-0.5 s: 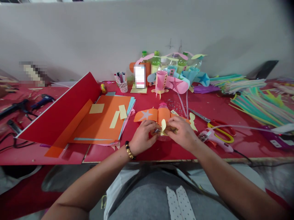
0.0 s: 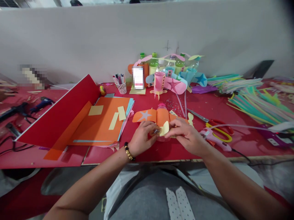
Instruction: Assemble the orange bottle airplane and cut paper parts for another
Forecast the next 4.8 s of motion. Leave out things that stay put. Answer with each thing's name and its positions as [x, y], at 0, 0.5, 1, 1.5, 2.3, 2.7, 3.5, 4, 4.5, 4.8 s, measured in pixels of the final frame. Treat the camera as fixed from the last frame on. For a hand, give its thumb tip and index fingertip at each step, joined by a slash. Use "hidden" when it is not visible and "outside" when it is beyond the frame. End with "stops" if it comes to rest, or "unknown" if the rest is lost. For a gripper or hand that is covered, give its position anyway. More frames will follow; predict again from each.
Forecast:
yellow paper tail fin: [164, 128] [164, 128] [163, 129] [164, 128] [163, 129] [165, 128] [164, 128] [156, 128] [158, 127] [165, 127]
left hand: [158, 134]/[161, 131] [158, 134]/[161, 131] [157, 134]/[160, 131] [156, 136]/[164, 131] [155, 137]/[162, 132] [155, 138]/[160, 133] [158, 141]/[160, 141] [157, 140]/[159, 140] [157, 140]/[159, 140] [160, 143]/[162, 143]
right hand: [176, 133]/[166, 139] [202, 133]/[195, 139] [175, 138]/[163, 133] [173, 142]/[164, 134] [172, 143]/[164, 133] [172, 142]/[165, 134] [169, 142]/[163, 133] [168, 141]/[160, 132] [171, 141]/[164, 130] [173, 139]/[167, 132]

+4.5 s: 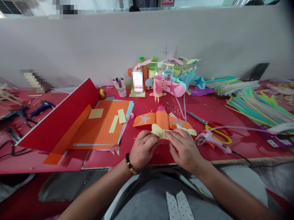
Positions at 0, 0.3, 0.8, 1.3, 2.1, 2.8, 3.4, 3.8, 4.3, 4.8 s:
orange bottle airplane: [162, 120] [163, 120] [163, 121] [163, 121] [162, 121] [155, 112] [155, 111] [154, 111] [153, 110] [152, 109]
yellow paper tail fin: [158, 130] [165, 130] [162, 132] [162, 132] [162, 132] [152, 136] [151, 132] [149, 133] [148, 130] [149, 130]
yellow paper propeller: [187, 130] [187, 130] [187, 130] [187, 130] [187, 130] [187, 130] [174, 126] [169, 125] [177, 126] [177, 126]
left hand: [157, 143]/[159, 143] [160, 146]/[162, 145] [143, 143]/[142, 146] [134, 137]/[131, 141] [167, 109]/[161, 111] [157, 95]/[155, 93] [157, 98]/[156, 90] [157, 99]/[156, 90] [157, 100]/[156, 92] [152, 128]/[154, 125]
right hand: [171, 144]/[163, 133] [173, 141]/[167, 134] [184, 139]/[187, 145] [197, 139]/[200, 146] [201, 165]/[200, 167] [186, 128]/[188, 117] [179, 128]/[177, 126] [167, 126]/[168, 125] [159, 124]/[161, 122] [161, 124]/[162, 124]

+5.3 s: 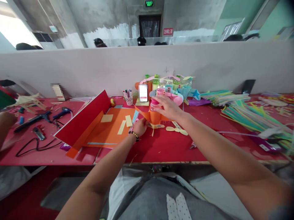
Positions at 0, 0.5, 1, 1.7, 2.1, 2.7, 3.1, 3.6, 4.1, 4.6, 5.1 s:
yellow paper propeller: [177, 130] [177, 130] [177, 130] [177, 130] [177, 130] [177, 130] [178, 141] [182, 146] [175, 141] [168, 137] [164, 135]
pink hot glue gun: [194, 145] [194, 145] [194, 145] [194, 145] [194, 145] [194, 145] [194, 145] [194, 145] [207, 135] [198, 126] [179, 127]
left hand: [147, 124]/[149, 122] [149, 128]/[149, 129] [149, 130]/[149, 131] [141, 141]/[140, 145] [138, 155]/[132, 164] [140, 157]/[133, 164] [158, 149]/[155, 143] [174, 146]/[168, 150] [169, 143]/[165, 147] [164, 140]/[161, 143] [162, 138]/[159, 141]
right hand: [156, 107]/[154, 97] [155, 106]/[152, 100] [156, 106]/[153, 99] [187, 111]/[185, 114] [209, 143]/[205, 141] [179, 130]/[176, 132] [177, 142]/[173, 138] [205, 146]/[202, 142] [214, 148]/[212, 145] [206, 143]/[206, 136] [189, 144]/[187, 139]

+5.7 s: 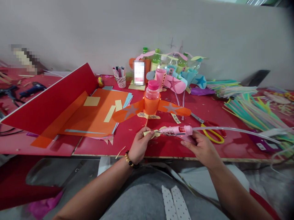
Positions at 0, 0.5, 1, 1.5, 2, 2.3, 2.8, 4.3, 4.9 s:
yellow paper propeller: [157, 133] [157, 132] [157, 132] [157, 132] [157, 132] [157, 131] [158, 131] [157, 76] [158, 80]
pink hot glue gun: [179, 131] [179, 136] [179, 137] [180, 137] [181, 135] [178, 139] [185, 132] [189, 132] [190, 132]
left hand: [154, 132]/[152, 134] [154, 132]/[150, 133] [155, 132]/[150, 131] [155, 132]/[150, 131] [155, 133]/[150, 132] [155, 132]/[150, 132] [154, 132]/[150, 132] [151, 79]/[153, 78] [148, 82]/[154, 83]
right hand: [182, 140]/[180, 132] [181, 144]/[181, 140] [181, 144]/[178, 138] [182, 144]/[180, 136] [182, 142]/[180, 136] [180, 144]/[176, 136] [185, 141]/[183, 136] [193, 139]/[189, 132] [194, 138]/[191, 132]

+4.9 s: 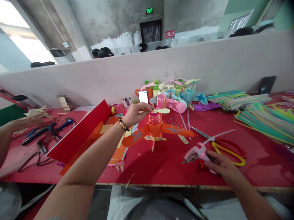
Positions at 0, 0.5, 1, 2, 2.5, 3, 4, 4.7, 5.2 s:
orange bottle airplane: [155, 126] [155, 126] [155, 126] [155, 126] [155, 126] [155, 126] [185, 113] [191, 99] [187, 99]
yellow paper tail fin: [153, 145] [153, 145] [153, 145] [153, 145] [153, 145] [154, 145] [182, 133] [189, 113] [185, 112]
yellow paper propeller: [155, 111] [155, 110] [155, 111] [155, 110] [155, 111] [155, 110] [186, 92] [196, 83] [193, 83]
left hand: [149, 112]/[154, 112] [148, 112]/[155, 112] [149, 110]/[155, 106] [158, 112]/[158, 111] [157, 109]/[160, 108] [158, 118]/[156, 109] [187, 99]/[185, 95] [194, 90]/[193, 87] [191, 90]/[189, 88]

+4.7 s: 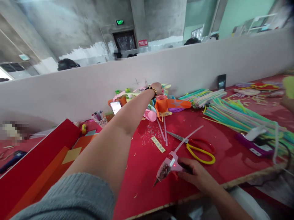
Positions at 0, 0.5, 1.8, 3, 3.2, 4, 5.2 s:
yellow paper propeller: [163, 89] [161, 89] [156, 90] stops
pink hot glue gun: [169, 166] [168, 166] [169, 164] [172, 158] [171, 158] [171, 158] [141, 151]
pink bottle airplane: [147, 114] [147, 114] [135, 110] stops
left hand: [162, 95]/[161, 93] [160, 95]/[159, 93] [155, 119]/[153, 117] [129, 200]/[133, 200] [129, 201]/[133, 201] [129, 200]/[134, 201] [148, 155]/[152, 159]
right hand: [178, 173]/[175, 168] [179, 173]/[175, 168] [178, 173]/[174, 166] [177, 168]/[176, 161] [177, 169]/[176, 161] [177, 168]/[175, 161] [158, 165]/[155, 155]

